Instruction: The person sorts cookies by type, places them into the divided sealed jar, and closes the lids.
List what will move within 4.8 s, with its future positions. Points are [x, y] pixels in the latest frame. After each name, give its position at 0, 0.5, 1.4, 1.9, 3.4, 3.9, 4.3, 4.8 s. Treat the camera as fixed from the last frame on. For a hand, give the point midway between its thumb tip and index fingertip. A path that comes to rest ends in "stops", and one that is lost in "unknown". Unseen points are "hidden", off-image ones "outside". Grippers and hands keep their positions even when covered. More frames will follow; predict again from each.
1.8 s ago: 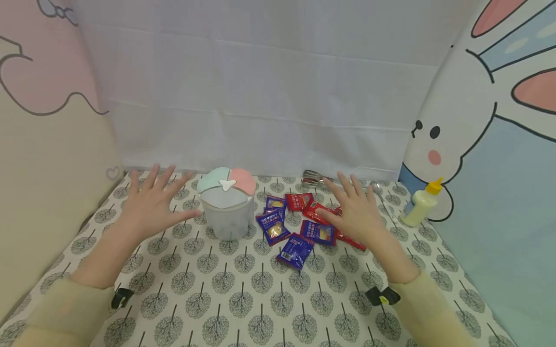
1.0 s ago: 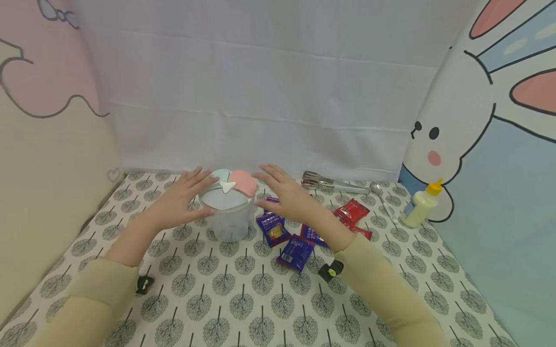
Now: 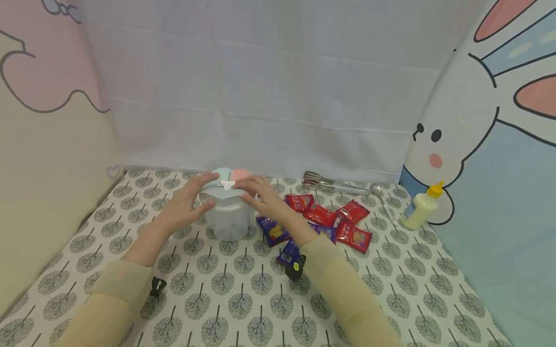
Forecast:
blue cookie packet: [273, 230] [273, 230] [273, 230] [273, 230] [272, 192] [250, 176] [231, 177] [229, 196]
right hand: [235, 192] [237, 180] [267, 196] [277, 218] [273, 193] [254, 175] [236, 179] [233, 201]

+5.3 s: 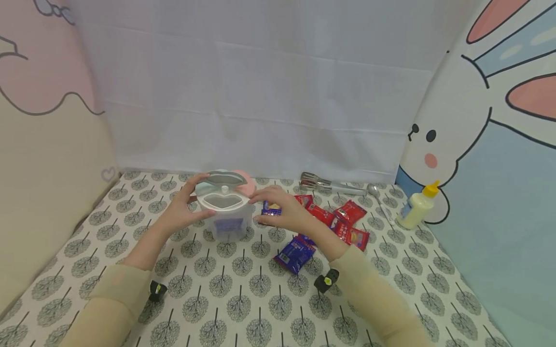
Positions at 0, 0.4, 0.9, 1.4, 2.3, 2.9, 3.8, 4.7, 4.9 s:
blue cookie packet: [295, 254] [295, 254] [294, 257] [292, 257] [291, 209] [271, 181] [226, 182] [225, 206] [225, 207]
right hand: [251, 211] [278, 235] [287, 255] [282, 258] [281, 215] [269, 178] [227, 181] [226, 211] [228, 212]

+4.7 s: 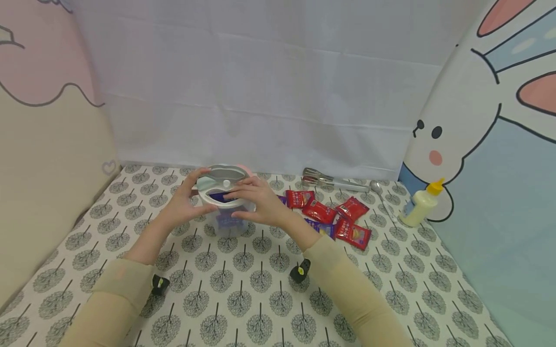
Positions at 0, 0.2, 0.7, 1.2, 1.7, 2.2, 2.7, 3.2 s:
blue cookie packet: [281, 201] [281, 201] [281, 201] [281, 201] [275, 206] [274, 205] [273, 189] [264, 173]
right hand: [227, 207] [229, 209] [260, 199] [272, 200] [270, 203] [269, 202] [271, 189] [265, 174]

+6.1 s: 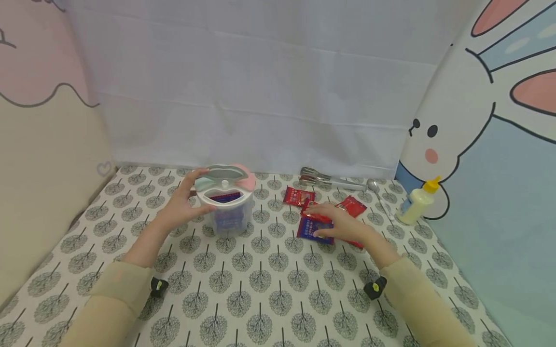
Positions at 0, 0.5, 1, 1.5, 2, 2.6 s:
blue cookie packet: [315, 229] [315, 233] [314, 231] [308, 212] [285, 194] hidden
right hand: [308, 223] [308, 226] [304, 230] [299, 210] [282, 190] unknown

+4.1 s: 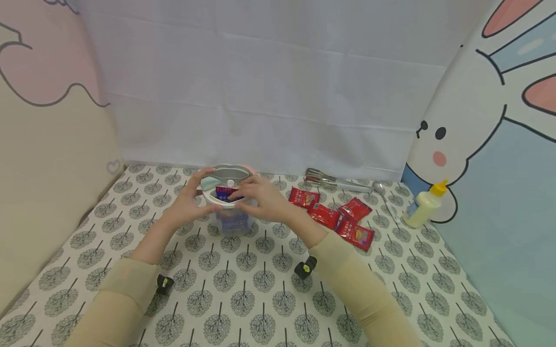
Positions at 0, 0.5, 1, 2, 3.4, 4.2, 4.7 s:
right hand: [230, 203] [226, 209] [240, 199] [227, 205] [242, 188] [227, 195] [213, 203]

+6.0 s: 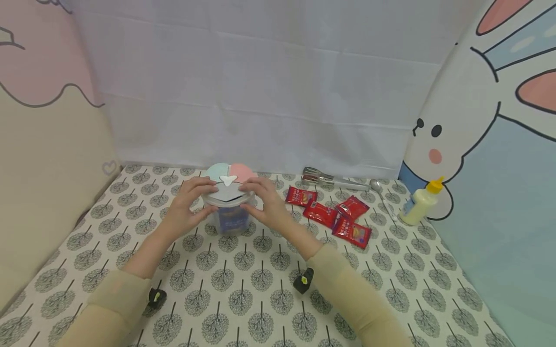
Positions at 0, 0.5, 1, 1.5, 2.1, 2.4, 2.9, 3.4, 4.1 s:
clear divided jar with pastel flip lids: [229, 200] [229, 200] [228, 200] [229, 200] [245, 201] [252, 206] stops
left hand: [214, 200] [214, 204] [211, 184] [212, 185] [235, 192] [239, 200] [232, 196] [233, 191] [238, 192]
right hand: [239, 198] [238, 203] [237, 197] [232, 196] [249, 193] [261, 195] [263, 190] [253, 212] [262, 195]

